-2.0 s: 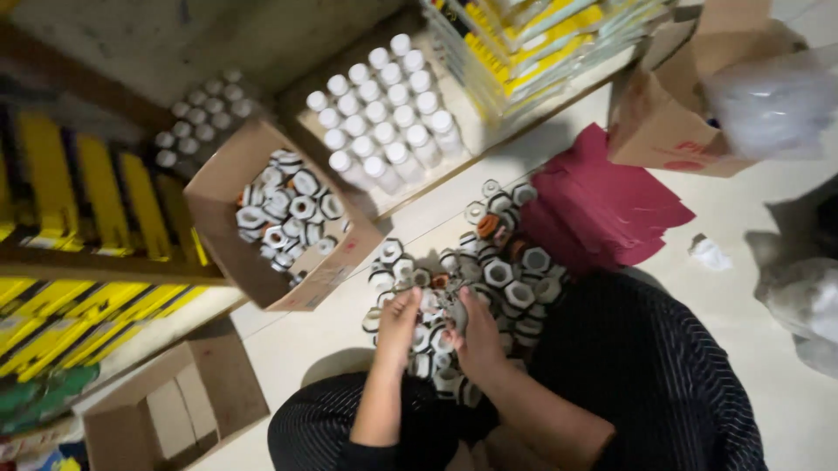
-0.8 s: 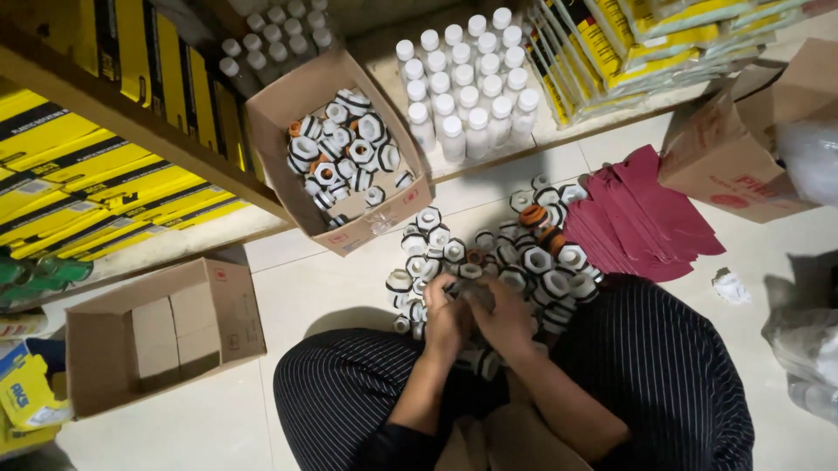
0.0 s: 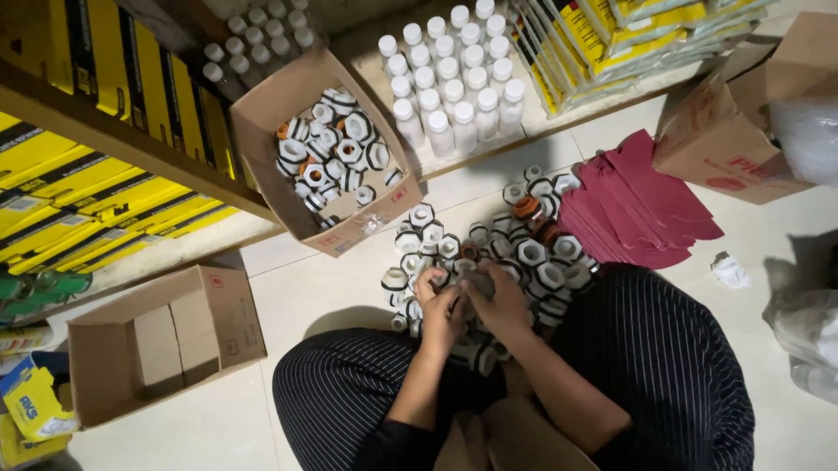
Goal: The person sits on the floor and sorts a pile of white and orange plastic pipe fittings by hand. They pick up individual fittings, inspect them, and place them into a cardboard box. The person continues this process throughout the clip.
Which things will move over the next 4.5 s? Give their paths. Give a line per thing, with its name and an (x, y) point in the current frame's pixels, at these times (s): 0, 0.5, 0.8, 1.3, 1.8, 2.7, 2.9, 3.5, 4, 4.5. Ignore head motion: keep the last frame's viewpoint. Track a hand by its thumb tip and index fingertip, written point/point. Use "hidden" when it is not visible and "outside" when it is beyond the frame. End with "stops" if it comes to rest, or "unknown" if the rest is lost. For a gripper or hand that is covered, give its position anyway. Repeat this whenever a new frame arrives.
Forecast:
grey wiping cloth: (478, 284) (478, 289) (488, 275) (486, 277) (488, 273) (485, 291) (519, 247) (547, 244) (547, 243) (532, 251)
small white fitting with black gasket: (448, 288) (451, 284) (458, 285) (457, 287) (458, 284) (445, 278) (421, 271) (467, 238) (485, 223) (467, 237)
left hand: (468, 290)/(464, 294) (470, 293)/(466, 289) (476, 298)/(471, 290) (466, 293)/(470, 294) (447, 280)/(467, 284) (464, 282)/(459, 287) (445, 282)/(440, 285) (495, 248)/(479, 234) (502, 237)/(494, 240) (478, 239)/(470, 231)
right hand: (462, 276)/(479, 267) (463, 283)/(476, 274) (477, 267)/(495, 257) (468, 267)/(496, 261) (475, 265)/(498, 262) (486, 267)/(490, 286) (532, 235)/(528, 251) (561, 235)/(551, 249) (563, 230)/(557, 250) (544, 237)/(540, 259)

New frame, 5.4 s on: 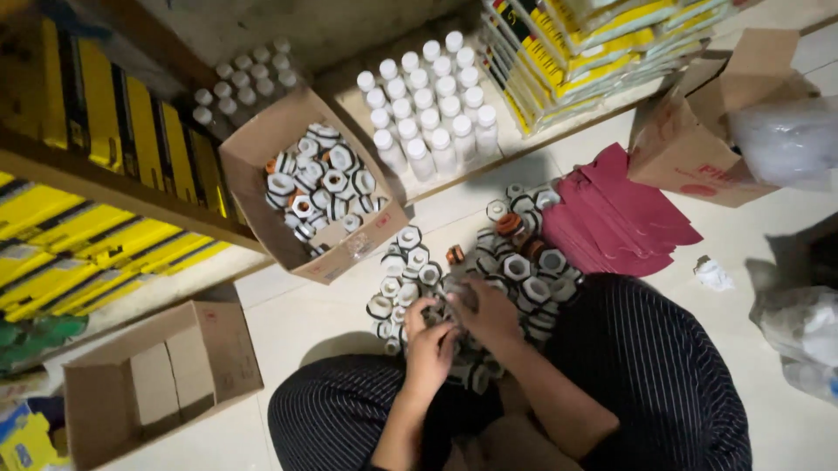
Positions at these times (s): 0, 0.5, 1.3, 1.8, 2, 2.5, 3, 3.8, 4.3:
grey wiping cloth: (460, 292) (475, 288) (466, 308) (463, 317) (464, 319) (467, 330) (455, 329) (495, 303) (532, 278)
small white fitting with black gasket: (436, 314) (433, 308) (438, 305) (437, 316) (437, 320) (444, 327) (436, 327) (305, 225) hidden
left hand: (452, 328)/(458, 327) (449, 315)/(450, 314) (447, 312)/(447, 303) (440, 314)/(445, 313) (442, 326)/(445, 322) (432, 325)/(439, 335) (429, 326)/(433, 325) (328, 232)/(275, 231) (529, 220)/(532, 208)
right hand: (449, 296)/(460, 284) (449, 276)/(485, 271) (456, 306)/(466, 297) (451, 318)/(469, 303) (456, 319)/(483, 301) (455, 331)/(471, 312) (447, 325)/(457, 313) (505, 290)/(495, 305) (550, 268)/(531, 274)

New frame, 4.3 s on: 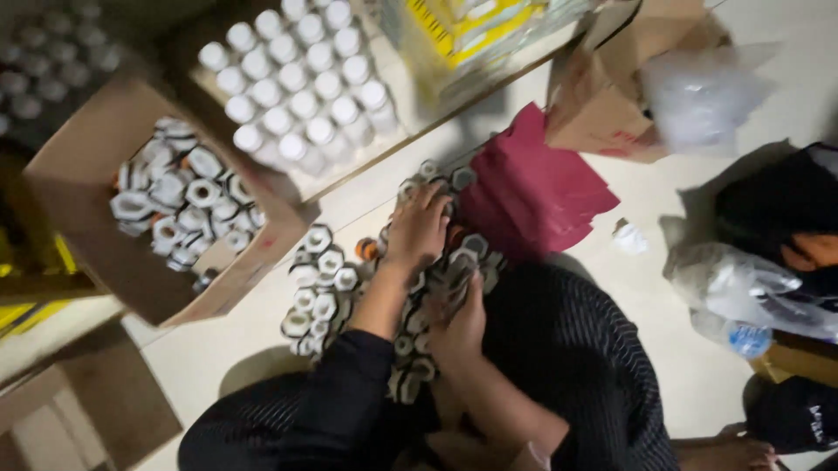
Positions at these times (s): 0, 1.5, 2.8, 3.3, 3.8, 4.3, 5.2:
grey wiping cloth: (454, 281) (373, 346) (363, 352) (368, 351) (365, 348) (375, 327) (366, 340)
white fitting with black gaskets: hidden (340, 337) (361, 346) (329, 367) (357, 344) (349, 365) (344, 361)
left hand: (445, 216)/(448, 199) (351, 355)/(349, 344) (350, 324)/(360, 319) (320, 327)/(331, 344) (348, 325)/(369, 337) (333, 365)/(356, 366) (324, 356)/(343, 336)
right hand: (471, 271)/(455, 275) (349, 355)/(369, 331) (356, 357)/(358, 341) (336, 346)/(375, 322) (340, 360)/(365, 321) (350, 326)/(379, 306) (349, 342)/(376, 312)

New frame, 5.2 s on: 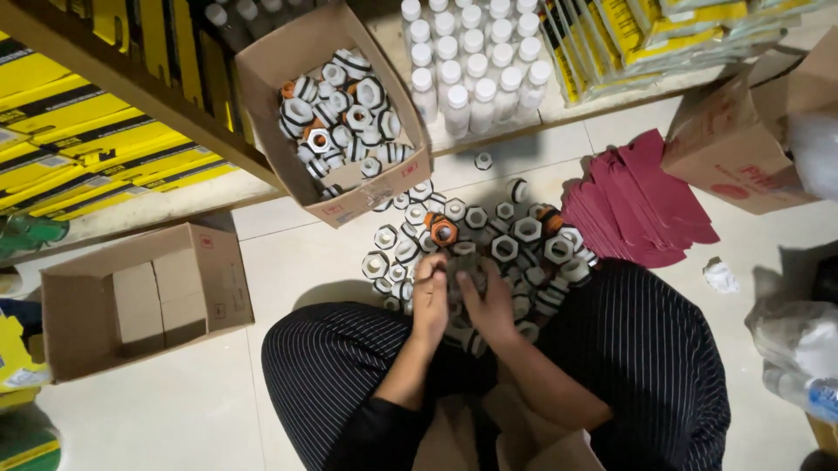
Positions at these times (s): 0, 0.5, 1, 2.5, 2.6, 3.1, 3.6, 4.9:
grey wiping cloth: (467, 273) (475, 272) (450, 290) (463, 302) (465, 306) (466, 292) (476, 268) (465, 270)
white fitting with black gaskets: (449, 281) (450, 278) (439, 271) (435, 299) (442, 305) (441, 303) (351, 105) hidden
left hand: (434, 271)/(448, 263) (439, 271)/(441, 291) (422, 258)/(443, 261) (422, 269)/(433, 254) (445, 278)/(457, 258) (458, 303)/(443, 272) (401, 210)/(382, 193) (436, 242)/(431, 236)
right hand: (459, 266)/(477, 255) (463, 260)/(488, 254) (452, 295)/(447, 268) (450, 314)/(449, 285) (462, 314)/(452, 284) (462, 270)/(456, 288) (479, 255)/(473, 261) (471, 261)/(466, 277)

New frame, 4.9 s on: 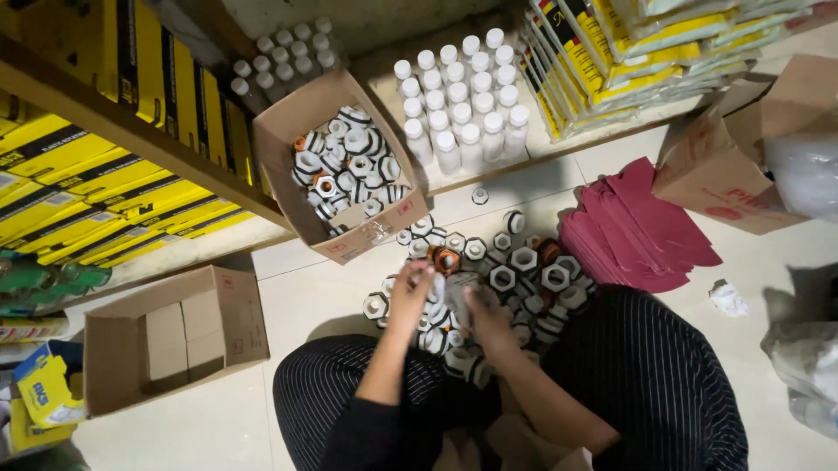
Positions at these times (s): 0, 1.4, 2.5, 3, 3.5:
grey wiping cloth: (463, 298) (476, 294) (459, 340) (471, 306) (476, 308)
white fitting with black gaskets: (426, 281) (422, 312) (443, 342) (443, 322) (342, 193)
left hand: (433, 271)/(430, 266) (404, 291)/(419, 277) (454, 307)/(463, 299) (434, 305)/(438, 297) (385, 205)/(301, 184)
right hand: (469, 289)/(466, 305) (457, 290)/(492, 275) (458, 351)/(464, 296) (452, 299)/(454, 316) (478, 289)/(466, 297)

